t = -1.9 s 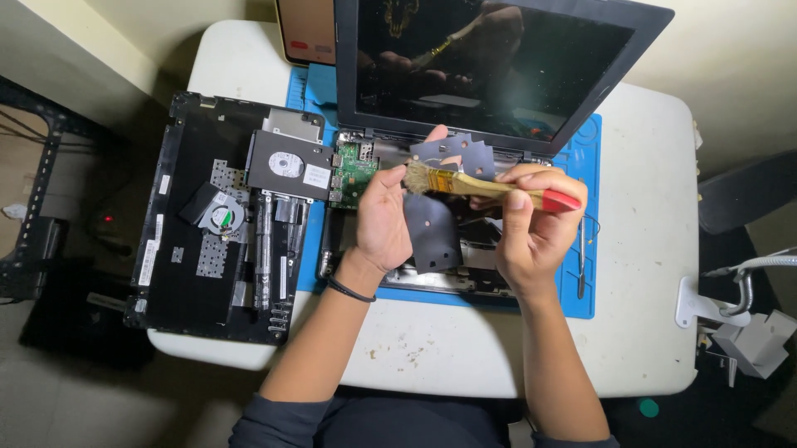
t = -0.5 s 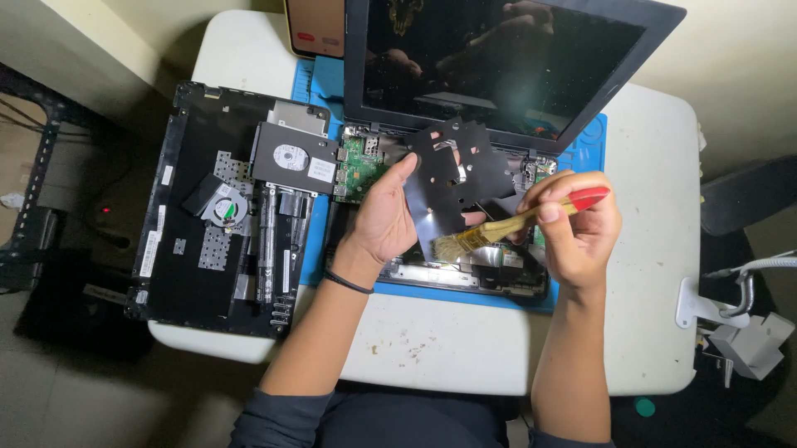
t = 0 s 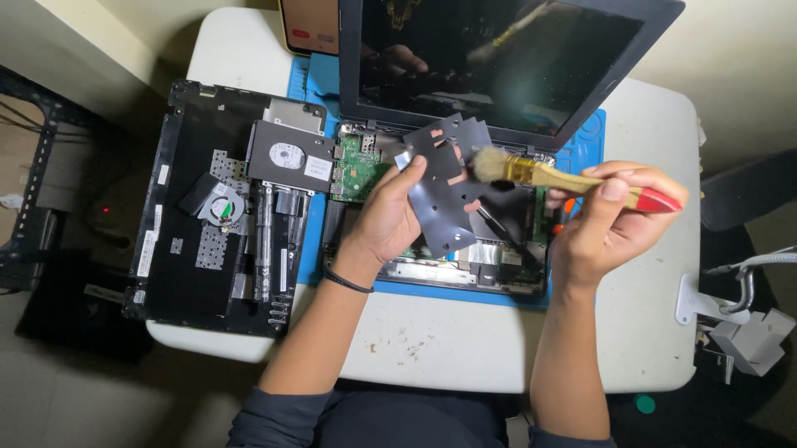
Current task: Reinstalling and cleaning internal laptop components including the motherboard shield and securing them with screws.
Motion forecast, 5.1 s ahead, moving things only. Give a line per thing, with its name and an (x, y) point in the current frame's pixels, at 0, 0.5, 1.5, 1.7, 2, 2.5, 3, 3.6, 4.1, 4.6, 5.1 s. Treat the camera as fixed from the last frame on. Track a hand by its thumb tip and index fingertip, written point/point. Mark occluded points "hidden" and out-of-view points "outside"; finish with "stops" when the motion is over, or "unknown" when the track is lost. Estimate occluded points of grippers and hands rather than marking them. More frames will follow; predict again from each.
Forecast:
wooden paintbrush with red handle tip: (575, 183) (517, 175) (559, 179) (595, 172) (608, 162) (598, 165) (508, 190) (500, 192) (462, 225) (471, 205) (471, 205)
black motherboard shield sheet with cutouts: (448, 182) (457, 200) (442, 179) (440, 177) (455, 183) (444, 176) (412, 176) (407, 163) (428, 166) (430, 175) (436, 176)
left hand: (423, 159)/(443, 142) (444, 182)/(455, 153) (425, 168)/(436, 145) (424, 168)/(434, 144) (434, 174)/(437, 158) (424, 167)/(434, 149) (400, 166)/(435, 145) (385, 151)/(440, 120) (389, 140)/(469, 151) (403, 145)/(466, 157) (407, 148)/(468, 177)
right hand: (609, 177)/(618, 179) (565, 172)/(575, 168) (608, 165)/(611, 165) (640, 165)/(644, 164) (654, 167)/(657, 163) (634, 163)/(641, 166) (551, 196)/(555, 190) (524, 200)/(529, 196) (501, 218)/(505, 213) stops

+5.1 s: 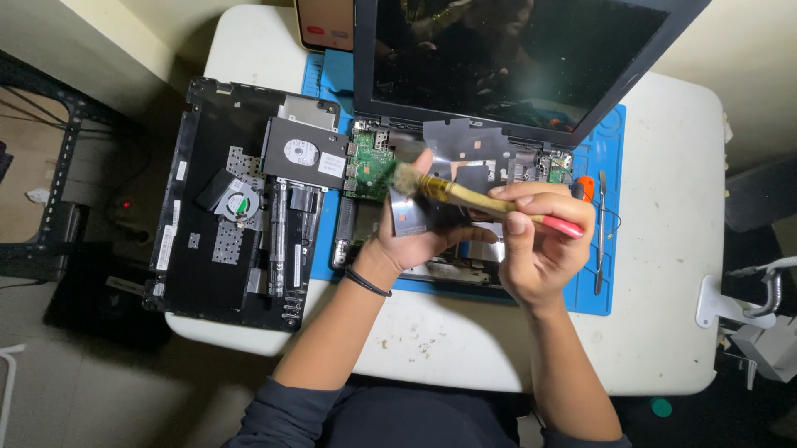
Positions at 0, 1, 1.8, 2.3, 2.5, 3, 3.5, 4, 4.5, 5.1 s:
wooden paintbrush with red handle tip: (486, 204) (504, 210) (509, 193) (526, 214) (573, 208) (572, 194) (543, 197) (523, 204) (576, 172) (616, 174)
black motherboard shield sheet with cutouts: (451, 174) (448, 168) (447, 170) (444, 170) (443, 173) (454, 182) (457, 177) (473, 185) (477, 192) (471, 183)
left hand: (422, 146)/(482, 175) (415, 140)/(480, 152) (418, 144)/(481, 152) (423, 151)/(483, 145) (427, 157)/(478, 143) (441, 172)/(477, 160) (445, 206)/(452, 199) (461, 225)/(478, 195) (472, 223)/(491, 225) (465, 215)/(478, 223)
right hand: (514, 214)/(521, 210) (531, 197)/(538, 196) (536, 197)/(543, 195) (554, 202)/(566, 206) (602, 199)/(617, 204) (590, 198)/(605, 201) (574, 196)/(582, 199) (571, 198)/(575, 196) (606, 189)/(620, 184) (652, 190)/(668, 188)

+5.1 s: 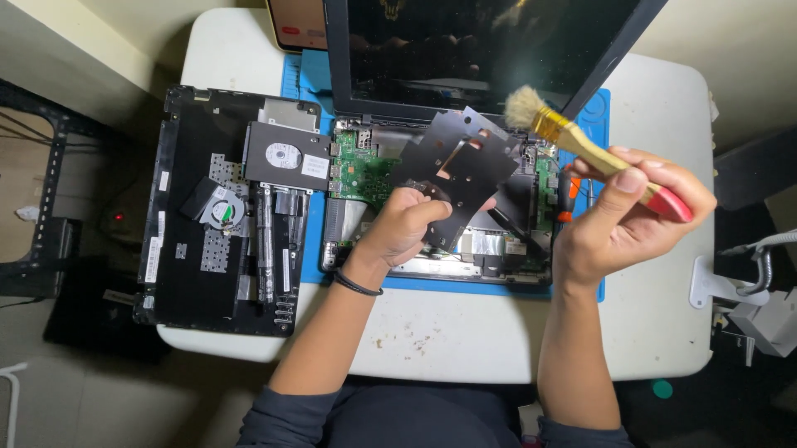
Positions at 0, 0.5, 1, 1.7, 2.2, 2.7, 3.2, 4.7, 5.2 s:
wooden paintbrush with red handle tip: (595, 157) (586, 179) (579, 165) (569, 179) (509, 177) (508, 171) (501, 169) stops
black motherboard shield sheet with cutouts: (456, 174) (443, 168) (459, 171) (423, 151) (402, 174) (384, 156) (416, 160) (408, 194) (403, 199)
left hand: (452, 208)/(465, 214) (447, 201)/(460, 188) (447, 206)/(445, 194) (419, 170)/(420, 138) (408, 164)/(423, 156) (386, 161)/(421, 164) (422, 185)/(451, 166) (383, 168)/(384, 177) (368, 160)/(372, 152)
right hand: (630, 171)/(647, 168) (633, 181)/(645, 181) (622, 168)/(636, 168) (576, 158)/(576, 153) (472, 183)/(473, 162) (471, 177)/(477, 155) (479, 161)/(479, 138) (461, 189)/(463, 188) (459, 183)/(455, 185)

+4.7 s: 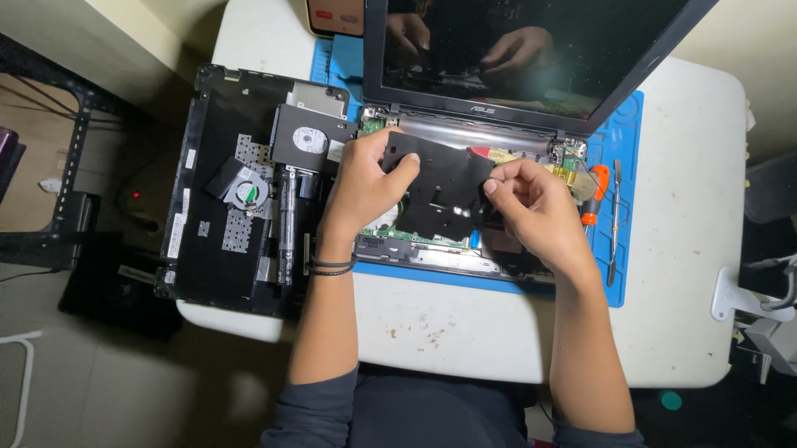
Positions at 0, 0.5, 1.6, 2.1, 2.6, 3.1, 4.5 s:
black motherboard shield sheet with cutouts: (435, 187) (430, 192) (429, 192) (428, 192) (446, 181) (487, 196) (481, 194)
left hand: (410, 159)/(411, 168) (397, 150)/(402, 142) (387, 155)/(391, 147) (387, 154)/(392, 145) (390, 148)/(397, 132) (388, 182)/(385, 180) (358, 148)/(351, 131)
right hand: (487, 185)/(488, 184) (484, 179)/(480, 181) (473, 176)/(473, 171) (473, 176)/(475, 166) (504, 162)/(503, 157) (545, 166)/(540, 169) (385, 237)/(387, 218)

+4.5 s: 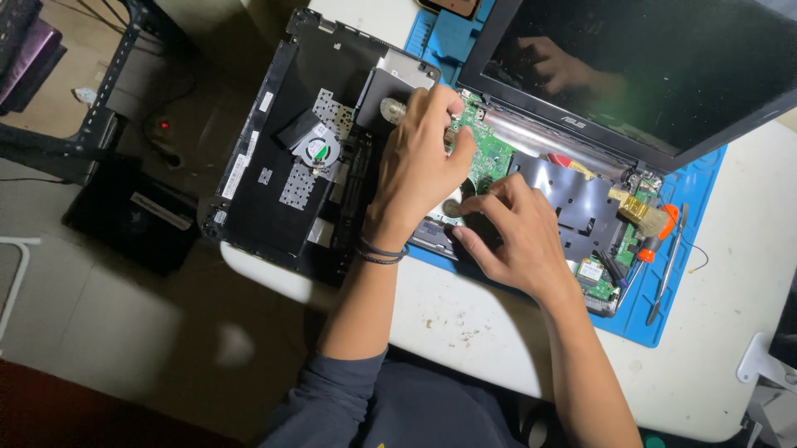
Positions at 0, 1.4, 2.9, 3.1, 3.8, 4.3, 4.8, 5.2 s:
left hand: (460, 130)/(457, 111) (453, 136)/(458, 116) (455, 142)/(461, 128) (458, 143)/(461, 130) (461, 146)/(468, 140) (462, 150)/(467, 139) (461, 150)/(467, 142) (459, 147)/(471, 131)
right hand: (456, 226)/(461, 208) (460, 225)/(451, 230) (449, 225)/(452, 225) (456, 224)/(450, 222) (452, 231)/(445, 218) stops

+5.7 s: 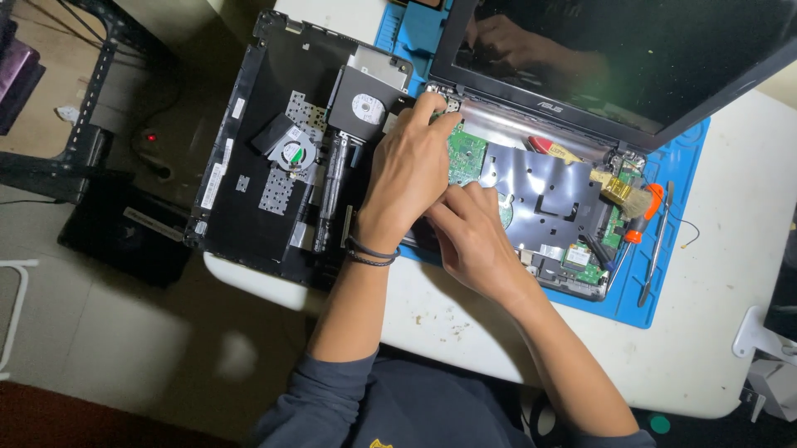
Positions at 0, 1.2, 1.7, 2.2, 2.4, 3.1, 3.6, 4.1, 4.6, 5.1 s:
black motherboard shield sheet with cutouts: (543, 195) (543, 195) (525, 194) (523, 200) (525, 199) (525, 203) (487, 174) (479, 176) stops
left hand: (437, 141)/(453, 123) (428, 142)/(451, 127) (438, 146)/(458, 133) (496, 168)/(498, 153) (502, 173)/(508, 149) (499, 159)/(521, 143) (462, 123)/(479, 112) (467, 117)/(482, 103) (461, 120)/(470, 102) (456, 142)/(472, 125)
right hand: (436, 216)/(426, 222) (426, 221)/(422, 227) (534, 187)/(515, 182) (571, 183)/(556, 176) (573, 181)/(563, 173) (587, 170)/(601, 143) (542, 175)/(557, 151) (534, 171)/(544, 147) (529, 168)/(527, 161) (528, 165)/(529, 156)

